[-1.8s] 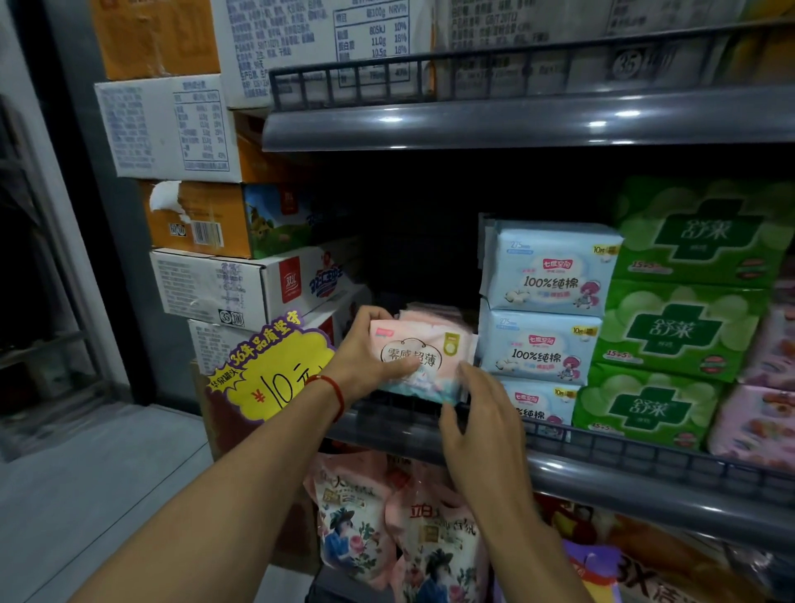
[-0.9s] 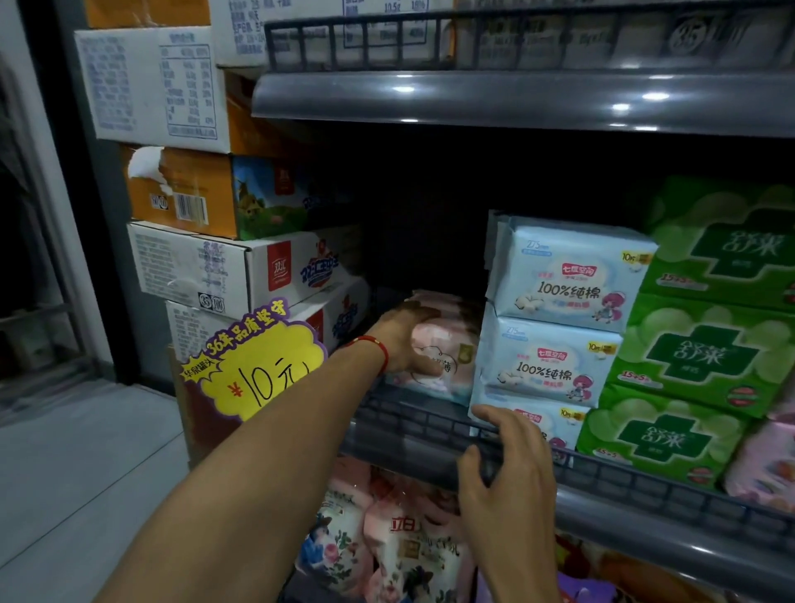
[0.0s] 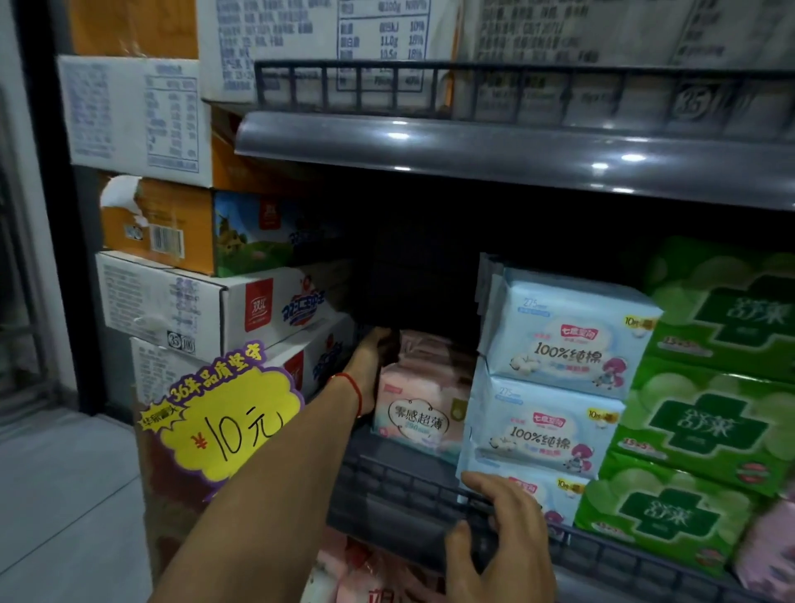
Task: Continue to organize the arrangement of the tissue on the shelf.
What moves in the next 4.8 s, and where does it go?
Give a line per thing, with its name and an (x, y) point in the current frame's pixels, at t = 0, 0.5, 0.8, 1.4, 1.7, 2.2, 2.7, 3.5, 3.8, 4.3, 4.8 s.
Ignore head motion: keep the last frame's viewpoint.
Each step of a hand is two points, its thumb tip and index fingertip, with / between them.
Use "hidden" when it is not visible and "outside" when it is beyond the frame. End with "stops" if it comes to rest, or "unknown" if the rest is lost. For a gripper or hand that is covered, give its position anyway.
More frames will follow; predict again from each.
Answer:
left hand: (396, 334)/(411, 352) (394, 322)/(412, 338) (408, 373)/(396, 357) (405, 441)/(397, 386) outside outside outside unknown
right hand: (448, 532)/(452, 482) (456, 522)/(468, 456) (476, 521)/(474, 473) (509, 558)/(506, 495) outside unknown

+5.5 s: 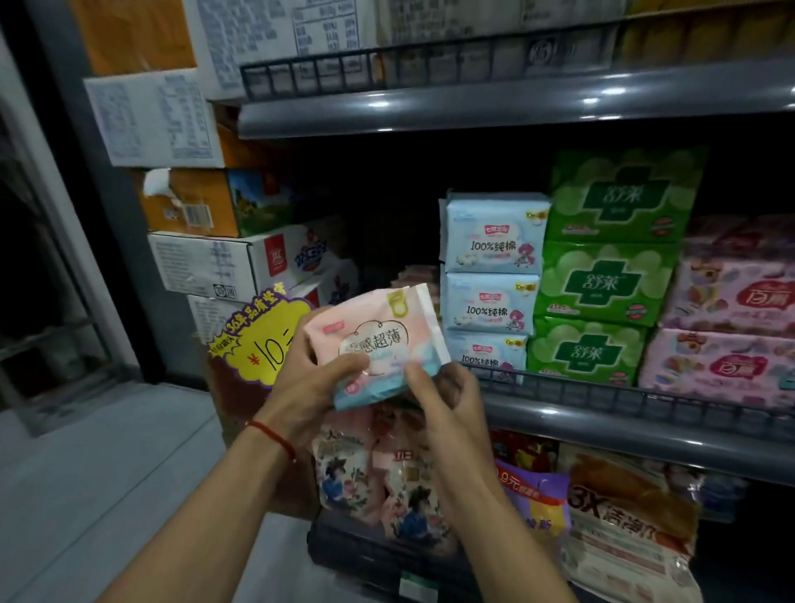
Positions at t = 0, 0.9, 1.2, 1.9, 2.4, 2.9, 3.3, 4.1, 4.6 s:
pink and blue tissue pack: (370, 344) (398, 297) (400, 301) (400, 314) (401, 326) stops
pink and blue tissue pack: (429, 385) (420, 344) (441, 344) (383, 308) (407, 269) stops
left hand: (375, 363)/(345, 319) (377, 293)/(385, 286) (395, 315)/(403, 308) (358, 311)/(348, 290) (393, 292)/(379, 265) (364, 310)/(348, 282) outside outside unknown
right hand: (404, 366)/(433, 348) (430, 358)/(449, 336) (452, 361)/(471, 340) (420, 356)/(441, 313) (435, 367)/(433, 343) (459, 377)/(455, 354) outside unknown

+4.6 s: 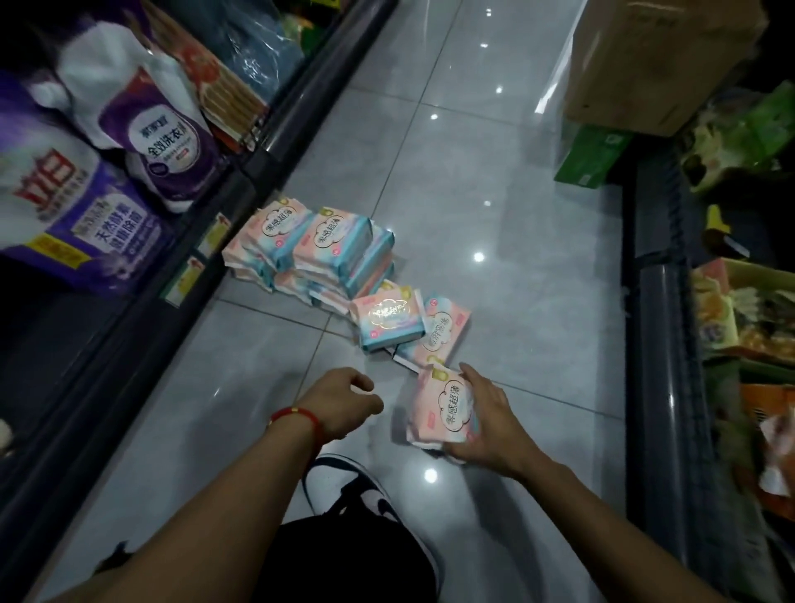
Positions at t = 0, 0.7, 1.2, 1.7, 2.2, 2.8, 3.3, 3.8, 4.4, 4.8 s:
pink and blue tissue pack: (443, 407) (308, 363) (267, 374) outside hidden hidden hidden hidden hidden hidden
pink and blue tissue pack: (389, 317) (386, 317) (375, 335) outside hidden hidden hidden hidden hidden hidden
left hand: (382, 402)/(373, 386) (292, 350)/(287, 361) (235, 343)/(240, 350) outside unknown
right hand: (434, 447)/(461, 365) (384, 322)/(428, 304) (379, 351)/(388, 338) outside unknown

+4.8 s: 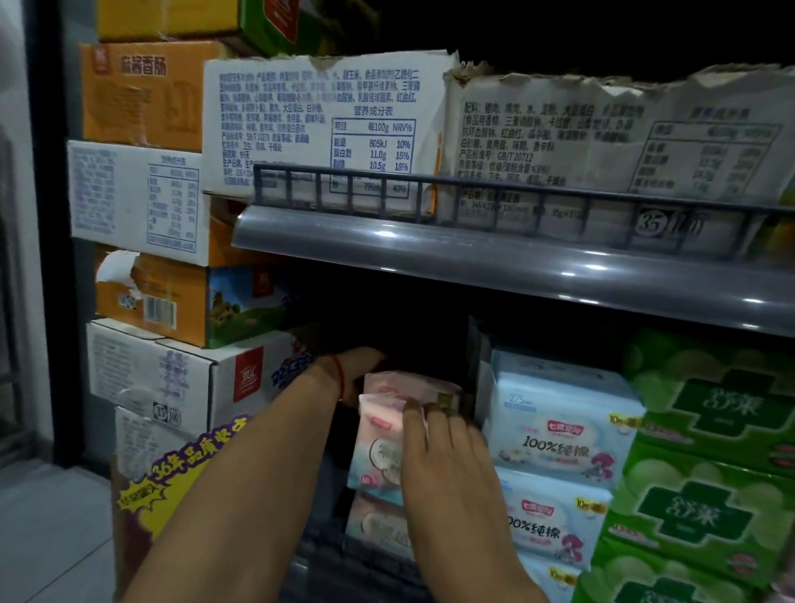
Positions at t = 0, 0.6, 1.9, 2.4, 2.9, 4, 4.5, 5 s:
pink and blue tissue pack: (383, 448) (383, 442) (403, 392) (404, 387) (420, 397) (425, 395) (435, 396) (430, 402)
left hand: (391, 365)/(390, 378) (377, 382)/(388, 372) (405, 357)/(421, 375) (416, 363)/(427, 370) (419, 384)/(415, 371) (420, 393)/(406, 369) (427, 402)/(410, 368) (426, 392)/(408, 372)
right hand: (450, 539)/(438, 442) (435, 524)/(429, 435) unknown

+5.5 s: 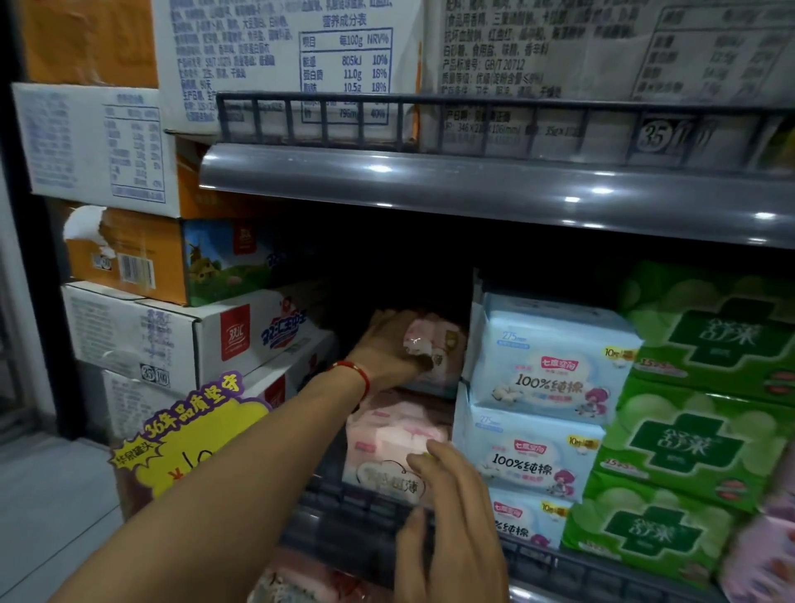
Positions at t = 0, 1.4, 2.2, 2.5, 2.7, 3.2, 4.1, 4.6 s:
pink and blue tissue pack: (432, 354) (418, 361) stops
left hand: (427, 358)/(418, 313) (354, 399)/(364, 363) unknown
right hand: (414, 512)/(396, 459) (453, 540)/(434, 491) unknown

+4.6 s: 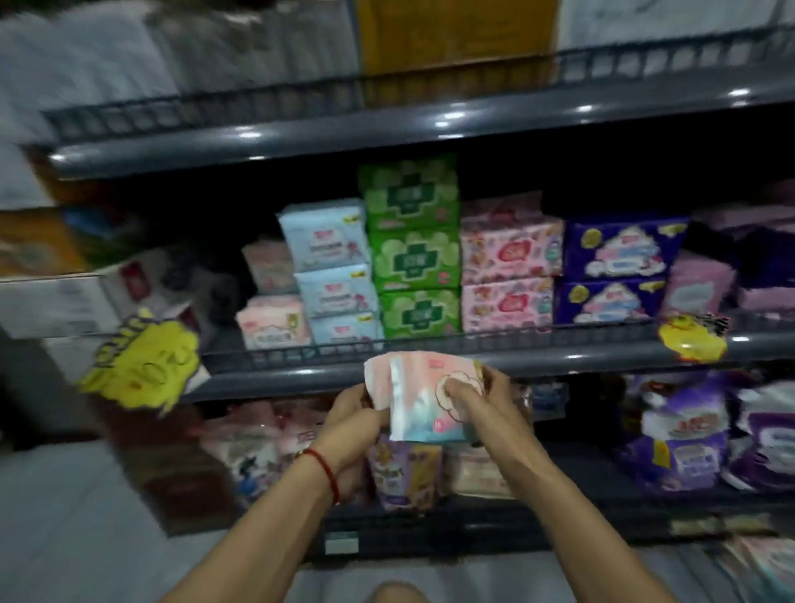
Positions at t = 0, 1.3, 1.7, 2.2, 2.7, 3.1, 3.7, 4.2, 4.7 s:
pink and blue tissue pack: (379, 380) (256, 251) (251, 252) (252, 251) (248, 245) (248, 245) (248, 245) hidden hidden
pink and blue tissue pack: (435, 397) (260, 283) (252, 286) (253, 284) (246, 277) (255, 274) (241, 280) (241, 280) hidden
left hand: (409, 423)/(414, 404) (260, 309)/(256, 281) (264, 309)/(240, 274) (268, 305)/(242, 273) (275, 312)/(251, 253) (271, 302)/(260, 251) (255, 306)/(205, 249) (469, 410)/(457, 373) outside/(769, 598)
right hand: (448, 378)/(464, 364) (304, 302)/(305, 252) (321, 304)/(302, 236) (312, 305)/(303, 248) (306, 315)/(297, 266) (309, 354)/(296, 309) (315, 358)/(303, 314) (481, 415)/(471, 393) outside

